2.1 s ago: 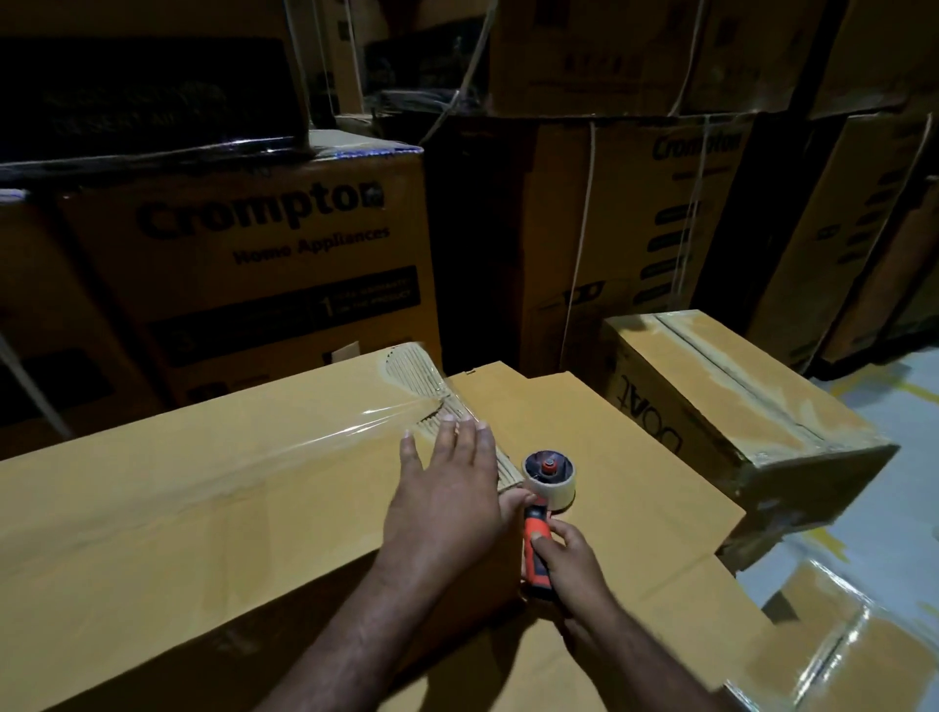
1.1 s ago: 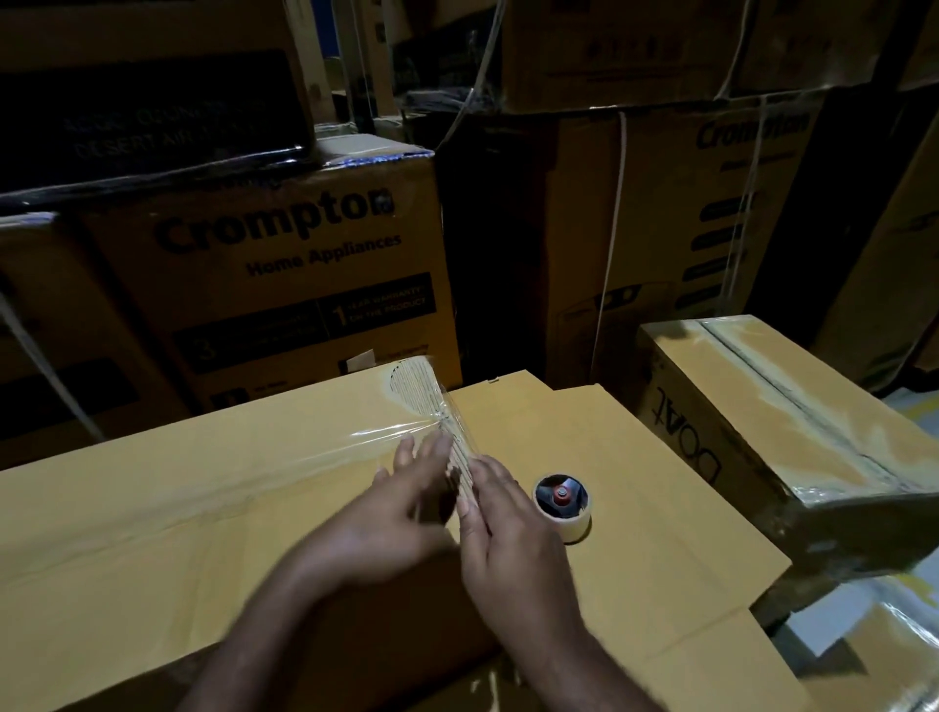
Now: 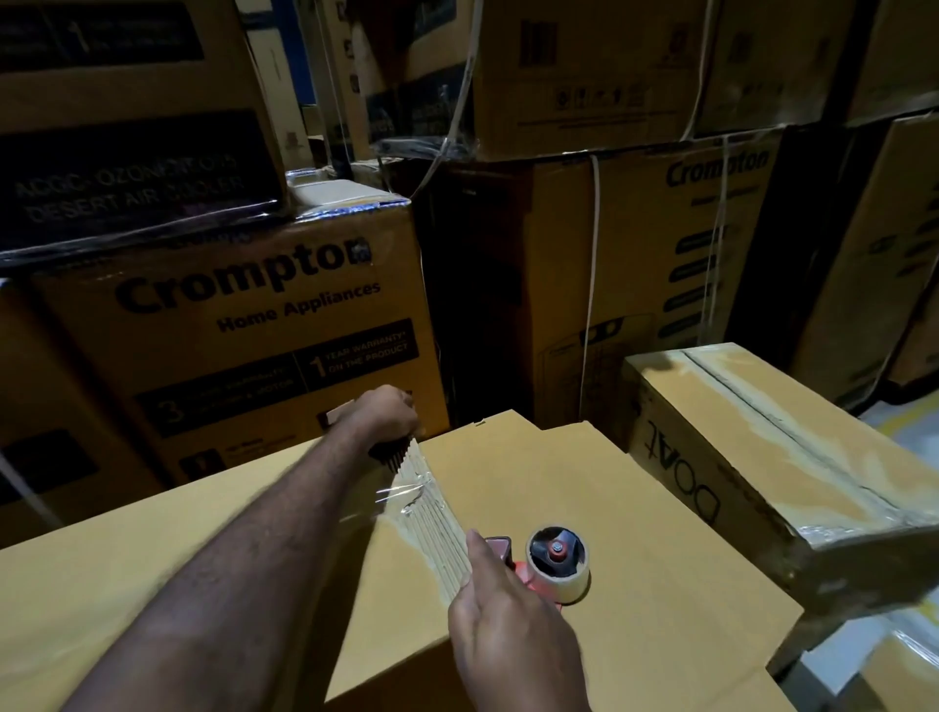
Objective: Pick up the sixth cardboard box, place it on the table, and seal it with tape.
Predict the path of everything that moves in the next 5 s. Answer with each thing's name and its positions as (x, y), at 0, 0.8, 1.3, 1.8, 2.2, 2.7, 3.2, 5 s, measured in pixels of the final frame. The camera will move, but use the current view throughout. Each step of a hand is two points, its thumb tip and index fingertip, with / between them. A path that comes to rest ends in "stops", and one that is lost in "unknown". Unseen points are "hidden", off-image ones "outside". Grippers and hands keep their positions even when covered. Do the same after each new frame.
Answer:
plain cardboard box with torn, taped edges: (191, 565) (220, 596) (241, 580) (223, 592) (224, 607) (127, 669) outside (479, 353)
left hand: (421, 429)/(411, 424) (415, 410)/(426, 411) (412, 417)/(421, 426) (415, 414)/(416, 421) (426, 409)/(422, 404) outside/(395, 677) outside unknown
right hand: (469, 559)/(464, 499) (455, 528)/(462, 560) (433, 489)/(417, 494) (465, 583)/(450, 544) (473, 615)/(466, 563) (437, 700)/(447, 676) (408, 578)/(381, 513) (832, 163)/outside

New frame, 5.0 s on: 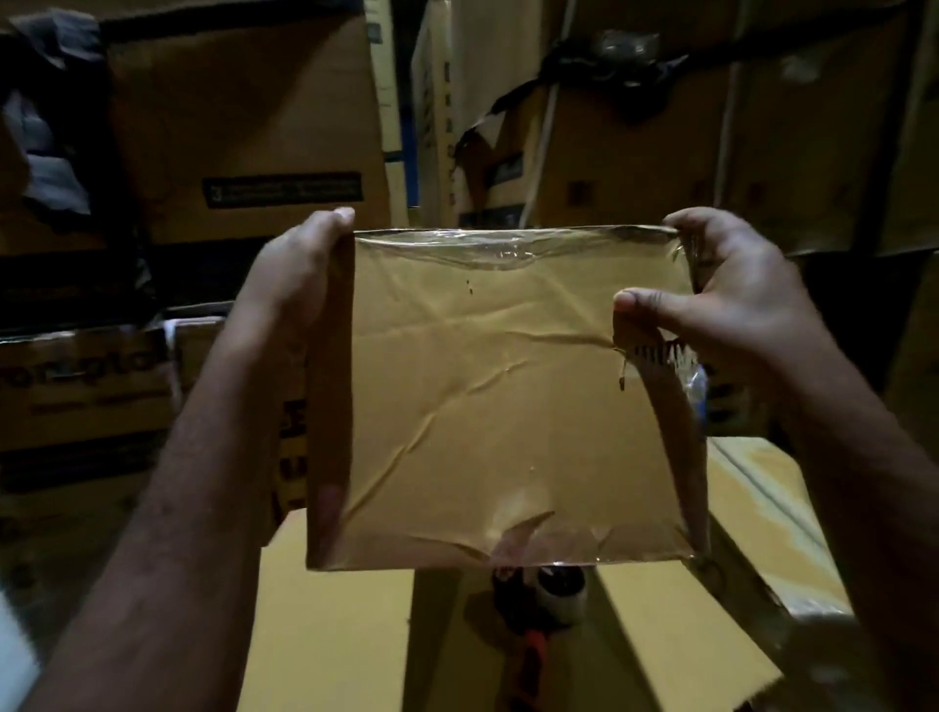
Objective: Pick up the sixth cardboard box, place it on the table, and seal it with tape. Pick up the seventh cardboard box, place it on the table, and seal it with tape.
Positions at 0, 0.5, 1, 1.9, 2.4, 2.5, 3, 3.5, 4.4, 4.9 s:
plain cardboard box with torn, taped edges: (506, 396) (684, 431) outside outside outside outside outside outside hidden hidden
right hand: (613, 295)/(667, 210) (809, 374)/outside unknown

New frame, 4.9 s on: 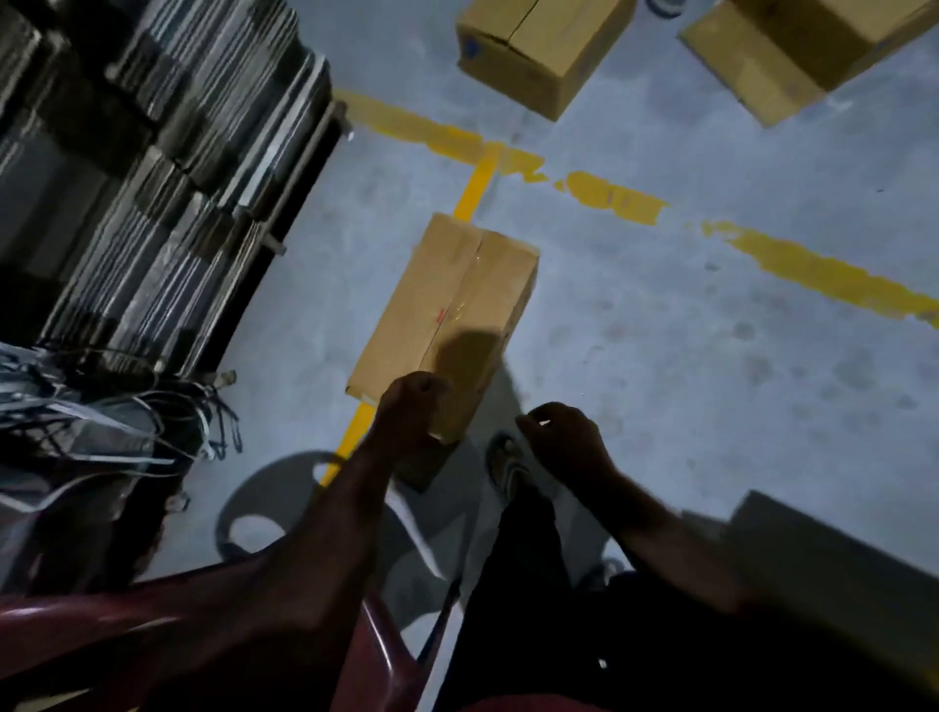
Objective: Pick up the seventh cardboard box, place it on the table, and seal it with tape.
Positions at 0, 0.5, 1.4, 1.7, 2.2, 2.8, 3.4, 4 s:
cardboard box with Rockerz print and red sticker: (445, 323) (445, 323) (453, 325) (451, 325) (599, 186) outside hidden hidden
left hand: (444, 389)/(449, 398) (400, 384)/(399, 396) (394, 326)/(381, 336) (348, 239)/(342, 272) outside unknown
right hand: (515, 415)/(523, 428) (459, 416)/(463, 426) (483, 353)/(497, 355) (486, 246)/(517, 220) outside unknown

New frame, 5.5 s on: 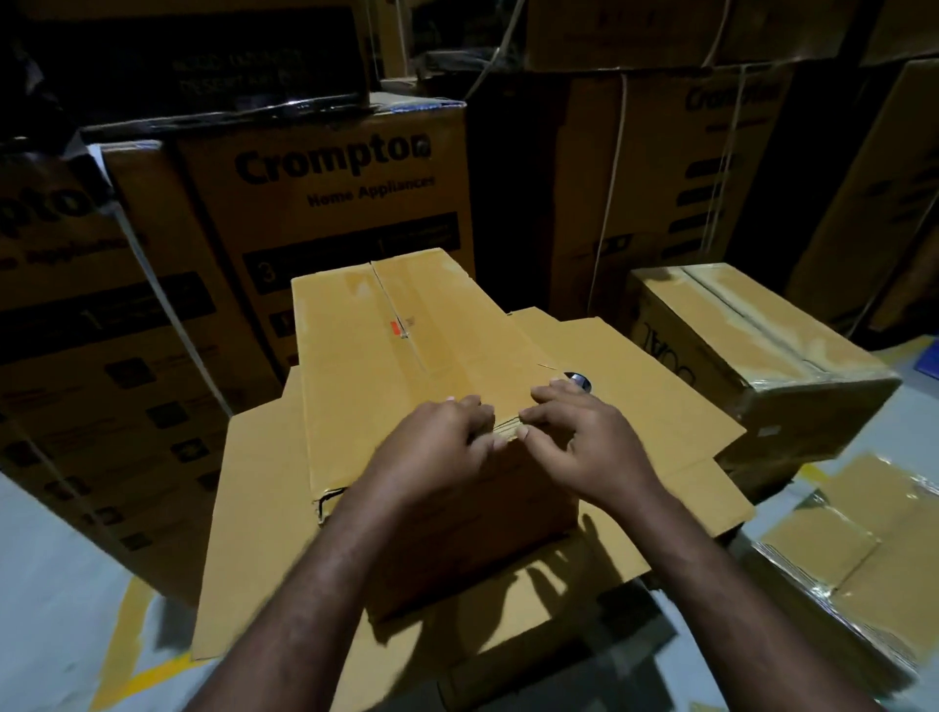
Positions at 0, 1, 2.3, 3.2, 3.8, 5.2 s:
red handheld tape dispenser: (578, 383) (578, 383) (462, 210) (377, 210) (373, 230) (362, 252)
cardboard box with Rockerz print and red sticker: (425, 404) (364, 453) (434, 415) stops
left hand: (499, 436)/(490, 428) (542, 338)/(539, 347) (378, 206)/(427, 256) (360, 250)/(364, 248) (363, 247)/(362, 248) (373, 259)/(370, 276)
right hand: (524, 427)/(521, 411) (557, 363)/(558, 386) (471, 291)/(491, 243) (393, 267)/(403, 226) (387, 277)/(394, 241) (373, 294)/(376, 258)

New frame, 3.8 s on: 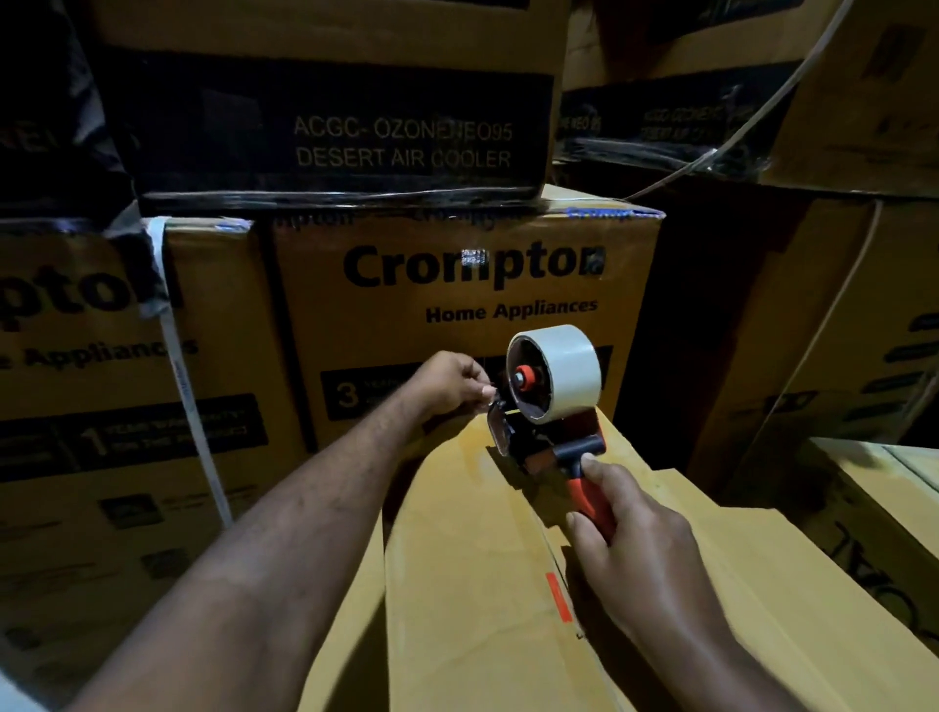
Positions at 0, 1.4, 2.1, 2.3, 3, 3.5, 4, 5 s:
red handheld tape dispenser: (550, 418) (542, 489) (597, 542) (636, 618) outside outside hidden hidden
cardboard box with Rockerz print and red sticker: (506, 573) (506, 573) (507, 593) (516, 606) (550, 637) (560, 655) (557, 629) (551, 671)
left hand: (489, 390)/(486, 391) (500, 410)/(488, 430) (533, 471)/(541, 427) (532, 460)/(532, 420) (548, 517)/(546, 470) (580, 597)/(608, 559) (599, 582)/(595, 517) outside/(675, 692)
right hand: (563, 507)/(581, 441) (558, 575)/(568, 495) (595, 632)/(593, 534) outside/(635, 596) outside/(688, 666) outside outside unknown

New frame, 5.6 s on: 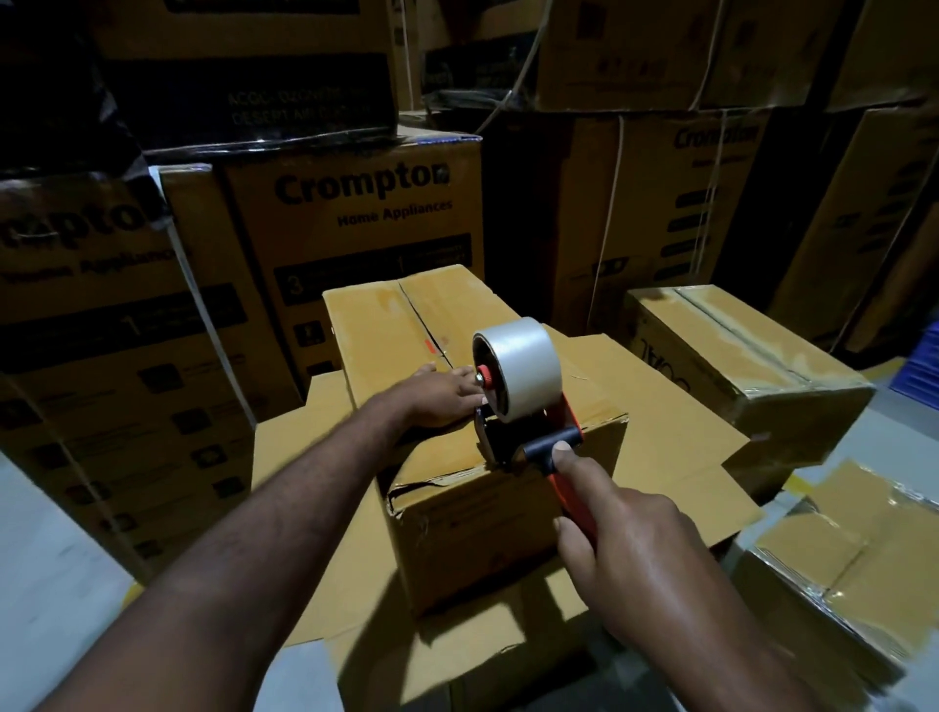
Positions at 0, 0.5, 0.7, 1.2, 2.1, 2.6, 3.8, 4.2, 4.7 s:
red handheld tape dispenser: (525, 411) (567, 446) (559, 449) (590, 492) (566, 499) (562, 496) (693, 424) (585, 372) (386, 358)
cardboard box with Rockerz print and red sticker: (462, 426) (471, 418) (461, 420) (470, 427) (462, 428) (461, 431) (457, 418) (462, 417) (444, 413)
left hand: (480, 395)/(483, 398) (502, 449)/(527, 442) (490, 476)/(509, 432) (494, 484)/(526, 437) (508, 511)/(521, 443) (509, 482)/(515, 441) (522, 454)/(508, 430) (413, 462)/(428, 439) (343, 395)/(299, 387)
right hand: (547, 504)/(556, 415) (588, 545)/(607, 444) (576, 561)/(595, 464) (609, 630)/(630, 530) (579, 605)/(594, 524) (577, 595)/(594, 514) (690, 540)/(724, 453) (585, 496)/(621, 409) (402, 459)/(418, 383)

